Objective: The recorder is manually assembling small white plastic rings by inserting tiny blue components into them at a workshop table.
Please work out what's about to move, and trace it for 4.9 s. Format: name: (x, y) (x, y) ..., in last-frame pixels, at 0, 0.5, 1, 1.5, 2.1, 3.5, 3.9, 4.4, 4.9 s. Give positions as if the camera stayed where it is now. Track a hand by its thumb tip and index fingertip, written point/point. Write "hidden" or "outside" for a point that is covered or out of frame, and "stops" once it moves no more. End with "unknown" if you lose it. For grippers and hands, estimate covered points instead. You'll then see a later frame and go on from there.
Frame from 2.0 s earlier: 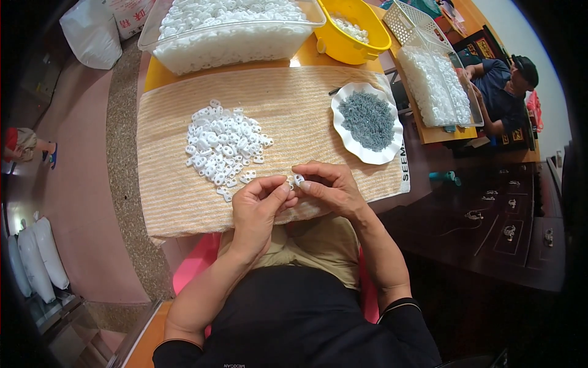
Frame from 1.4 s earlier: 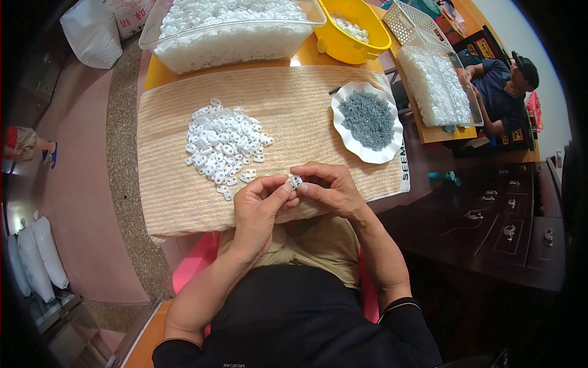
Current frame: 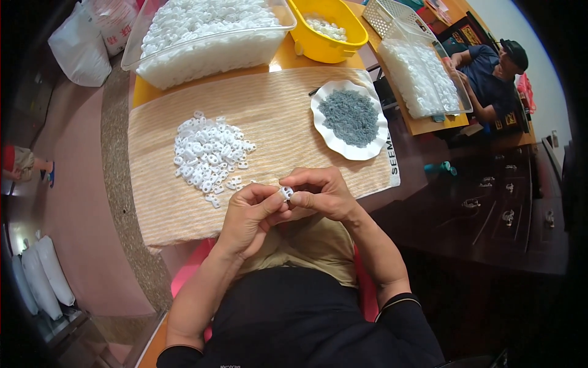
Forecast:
small translucent plastic insert: hidden hidden hidden hidden hidden hidden (266, 178) (281, 185) hidden
left hand: (275, 197)/(276, 190) (276, 197)/(276, 190) (278, 198)/(276, 193) (278, 194)/(277, 193) (279, 189)/(278, 190) (271, 184)/(273, 183) (258, 179)/(267, 180) (274, 188)/(274, 181) (280, 192)/(285, 179)
right hand: (294, 201)/(282, 183) (292, 202)/(281, 185) (290, 204)/(280, 188) (287, 203)/(278, 190) (336, 101)/(333, 96) (262, 149)/(262, 143) (271, 182)/(271, 175) (291, 197)/(288, 183) (342, 130)/(342, 124)

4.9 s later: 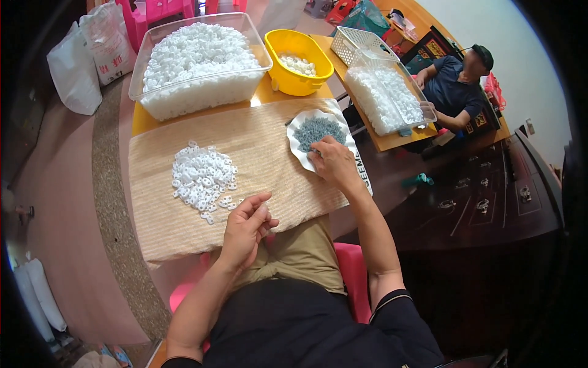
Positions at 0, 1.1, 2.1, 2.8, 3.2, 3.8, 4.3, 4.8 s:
left hand: (265, 206)/(268, 197) (263, 206)/(265, 200) (265, 209)/(267, 203) (270, 208)/(277, 208) (269, 207)/(275, 207) (267, 206)/(273, 208) (267, 207)/(270, 205) (271, 208)/(275, 208)
right hand: (315, 152)/(315, 148) (319, 148)/(320, 147) (308, 166)/(307, 164) (280, 208)/(278, 203) (277, 204)/(277, 205) (276, 205)/(277, 202) (276, 207)/(276, 204) (281, 206)/(277, 204)

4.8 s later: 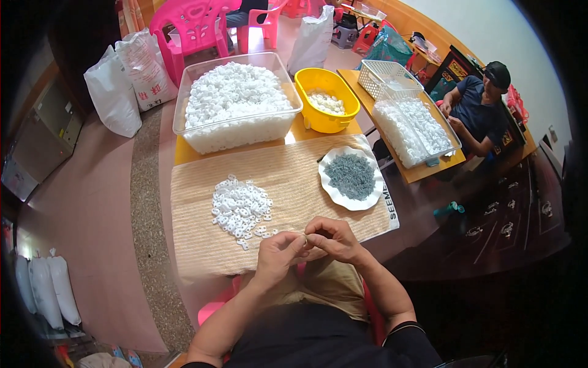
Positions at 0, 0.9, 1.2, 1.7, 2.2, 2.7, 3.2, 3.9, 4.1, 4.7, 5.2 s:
right hand: (311, 237)/(308, 235) (332, 207)/(333, 205) (306, 236)/(304, 234) (306, 235)/(304, 233) (306, 236)/(304, 235) (308, 236)/(306, 236) (346, 188)/(348, 188) (303, 235)/(300, 230) stops

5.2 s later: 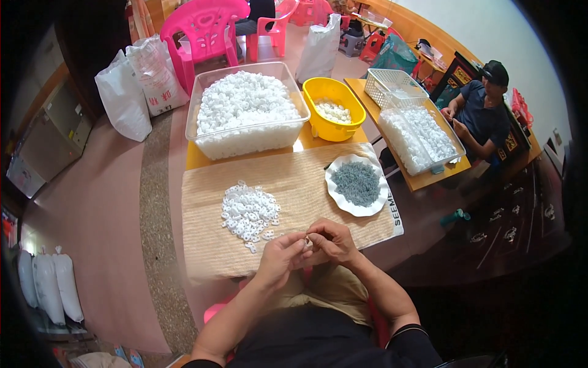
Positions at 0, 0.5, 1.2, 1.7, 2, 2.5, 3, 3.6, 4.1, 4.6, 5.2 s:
right hand: (313, 238)/(309, 236) (314, 234)/(310, 233) (312, 237)/(309, 237) (310, 237)/(308, 239) (311, 237)/(309, 240) (310, 239)/(308, 240) (310, 238)/(309, 240) (309, 239)/(309, 243) (308, 239)/(307, 246) (309, 237)/(308, 243) (302, 216)/(301, 215)

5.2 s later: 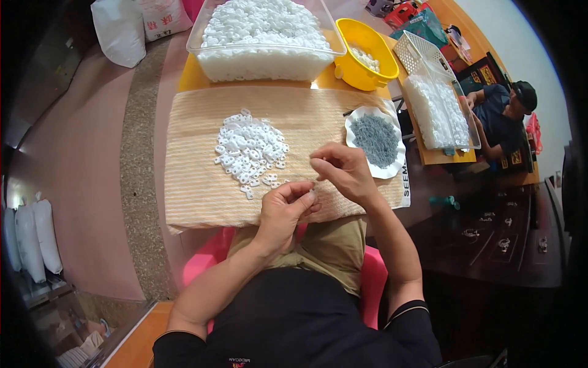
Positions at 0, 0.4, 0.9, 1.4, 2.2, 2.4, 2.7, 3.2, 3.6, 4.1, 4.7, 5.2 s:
small translucent plastic insert: (311, 190) (311, 191) (310, 191) (310, 192) (306, 188) stops
white plastic ring: hidden hidden hidden (304, 142) (311, 159) (313, 157) (312, 160) (315, 163) (316, 177) (313, 179) stops
left hand: (311, 193)/(312, 186) (311, 194)/(312, 188) (310, 194)/(311, 188) (310, 192)/(310, 187) (303, 191)/(304, 184) stops
right hand: (315, 163)/(313, 162) (274, 155)/(274, 148) (276, 153)/(277, 147) (307, 146)/(306, 142) (320, 161)/(316, 156) (318, 163)/(316, 155) (320, 163)/(316, 156) (319, 171)/(314, 156) (318, 184)/(311, 170) (316, 186)/(309, 173) stops

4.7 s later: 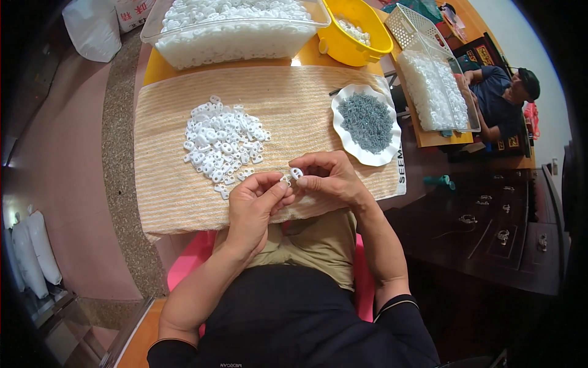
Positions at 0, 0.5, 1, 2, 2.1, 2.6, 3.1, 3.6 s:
white plastic ring: (297, 173) (295, 175) (292, 180) (298, 184) (297, 185) (297, 188) (296, 183) (388, 59)
left hand: (282, 183)/(281, 176) (282, 184)/(282, 176) (284, 185)/(284, 178) (290, 189)/(289, 182) (290, 189)/(289, 182) (291, 191)/(290, 185) (293, 189)/(291, 184) (287, 182)/(286, 179)
right hand: (300, 181)/(291, 165) (299, 183)/(289, 167) (297, 188)/(287, 172) (304, 192)/(295, 176) (304, 193)/(295, 176) (304, 198)/(294, 182) (301, 195)/(290, 179) (387, 64)/(383, 58)

